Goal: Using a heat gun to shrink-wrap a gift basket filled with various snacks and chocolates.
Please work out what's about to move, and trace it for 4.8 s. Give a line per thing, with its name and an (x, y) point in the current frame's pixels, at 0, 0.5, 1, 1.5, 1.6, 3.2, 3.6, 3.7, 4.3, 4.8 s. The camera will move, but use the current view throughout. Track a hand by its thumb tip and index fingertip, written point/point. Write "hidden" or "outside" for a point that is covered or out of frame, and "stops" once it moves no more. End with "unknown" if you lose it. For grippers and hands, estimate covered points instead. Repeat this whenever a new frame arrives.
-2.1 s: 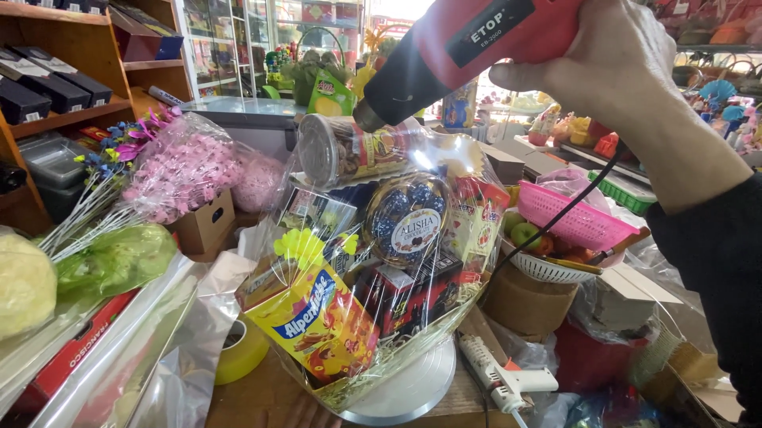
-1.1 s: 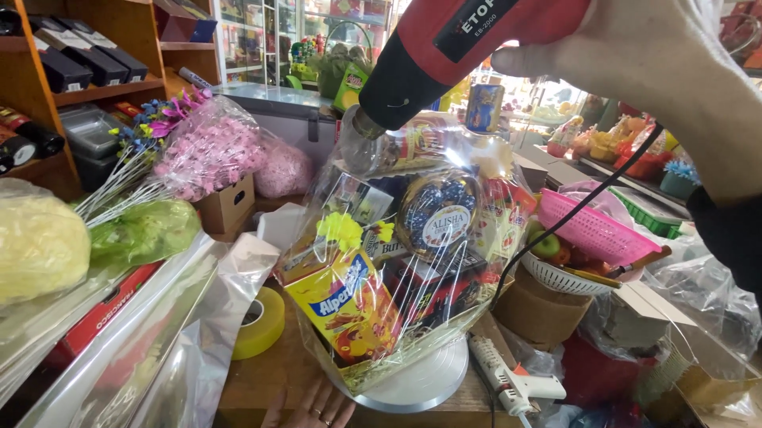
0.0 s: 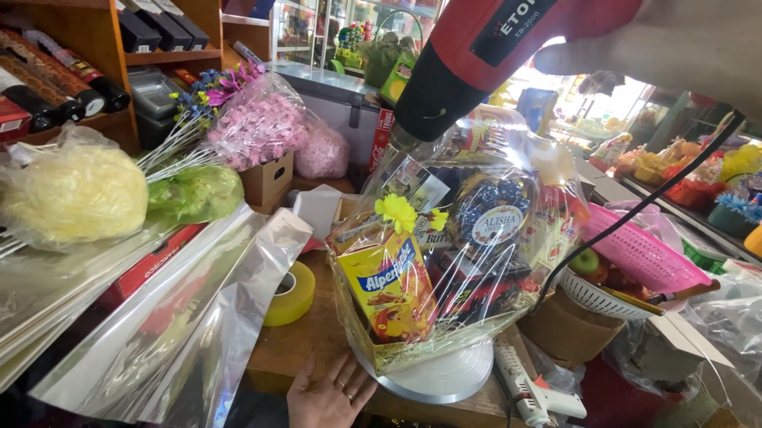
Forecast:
red and black heat gun: (491, 38) (470, 40) (467, 64) (477, 73) (491, 68) (667, 69) (678, 83) (690, 97) (686, 136) (683, 203)
right hand: (537, 62)/(580, 65) (519, 74)/(542, 55) (520, 101)/outside (515, 119)/(529, 17) (529, 113)/(545, 19) (687, 110)/outside (677, 124)/outside (684, 145)/(758, 130) (674, 179)/outside (665, 238)/(742, 254)

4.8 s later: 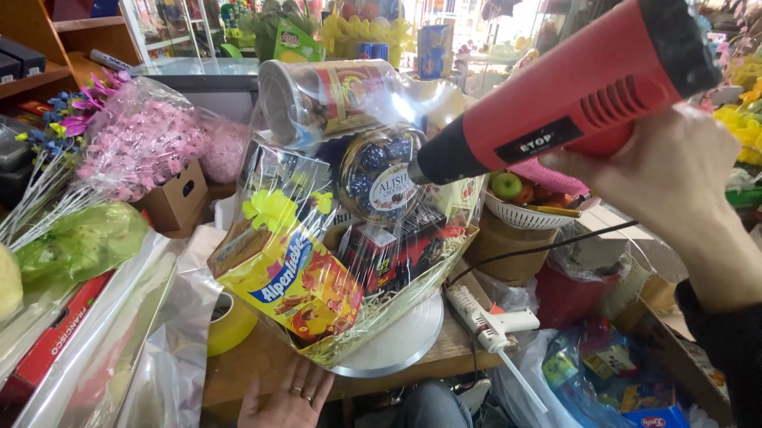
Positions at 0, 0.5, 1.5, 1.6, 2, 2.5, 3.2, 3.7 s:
red and black heat gun: (550, 113) (564, 168) (563, 299) (564, 311) (564, 336) (565, 339) (530, 367) (532, 364)
right hand: (542, 151)/(608, 147) (549, 206)/(605, 183) (544, 331)/(575, 298) (544, 337)/(585, 330) (538, 359)/(570, 355) (544, 361)/(576, 367) (508, 389)/(520, 392) (507, 383)/(519, 385)

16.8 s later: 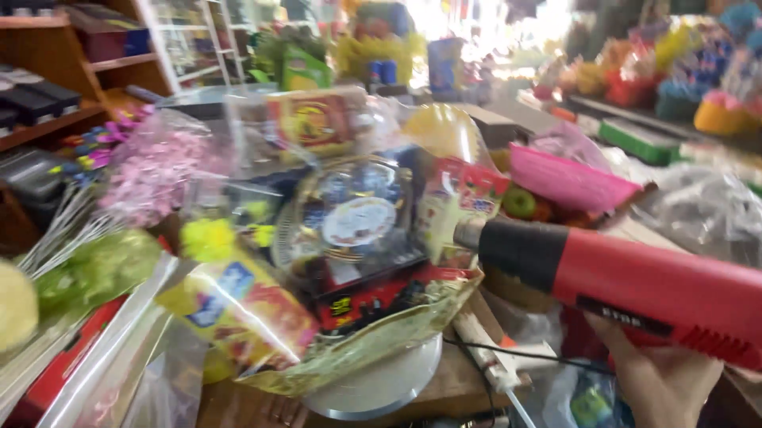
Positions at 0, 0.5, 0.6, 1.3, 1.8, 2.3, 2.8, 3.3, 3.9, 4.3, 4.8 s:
red and black heat gun: (631, 285) (543, 162) (539, 159) (529, 231) (529, 254) (534, 244) (533, 297) (540, 250) (560, 253) (526, 206) (469, 124)
plastic-wrapped gift basket: hidden hidden hidden (317, 251) (312, 255) (305, 264) (302, 267) (301, 265) (307, 264) (306, 267) (310, 262)
round silver turntable: hidden hidden hidden (354, 370) (343, 381) (337, 394) (336, 399) (337, 397) (341, 392) (346, 392) (343, 382)
right hand: (593, 301)/(654, 282) (516, 199)/(567, 205) (506, 200)/(557, 184) (479, 275)/(537, 208) (465, 292)/(577, 177) (490, 299)/(562, 272) (487, 355)/(581, 282) (514, 298)/(610, 257) (531, 296)/(600, 280) (497, 254)/(555, 264) (440, 189)/(507, 184)

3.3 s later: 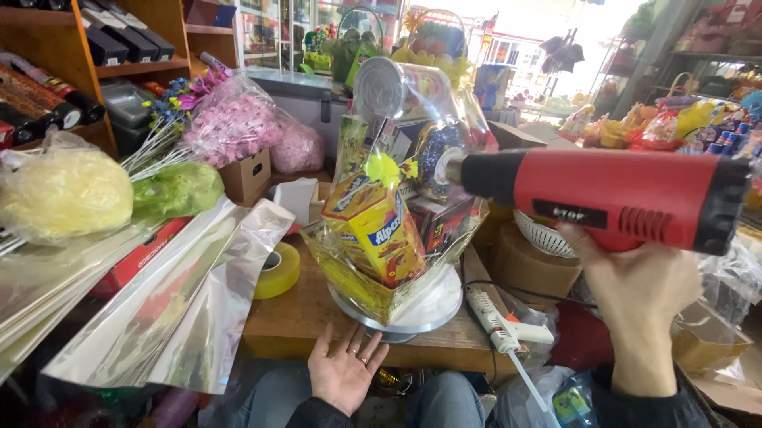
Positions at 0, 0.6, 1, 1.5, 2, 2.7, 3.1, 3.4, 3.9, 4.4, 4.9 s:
red and black heat gun: (592, 193) (604, 201) (585, 170) (564, 98) (574, 97) (565, 320) (553, 329) (542, 330) (539, 332) (536, 332) (532, 333)
right hand: (567, 222)/(640, 204) (578, 226)/(630, 227) (557, 198)/(597, 220) (535, 135)/(578, 145) (540, 136)/(593, 133) (540, 335)/(563, 361) (529, 344)/(545, 345) (520, 348)/(536, 343) (516, 350)/(532, 338) (513, 352)/(528, 337) (508, 353)/(528, 341)

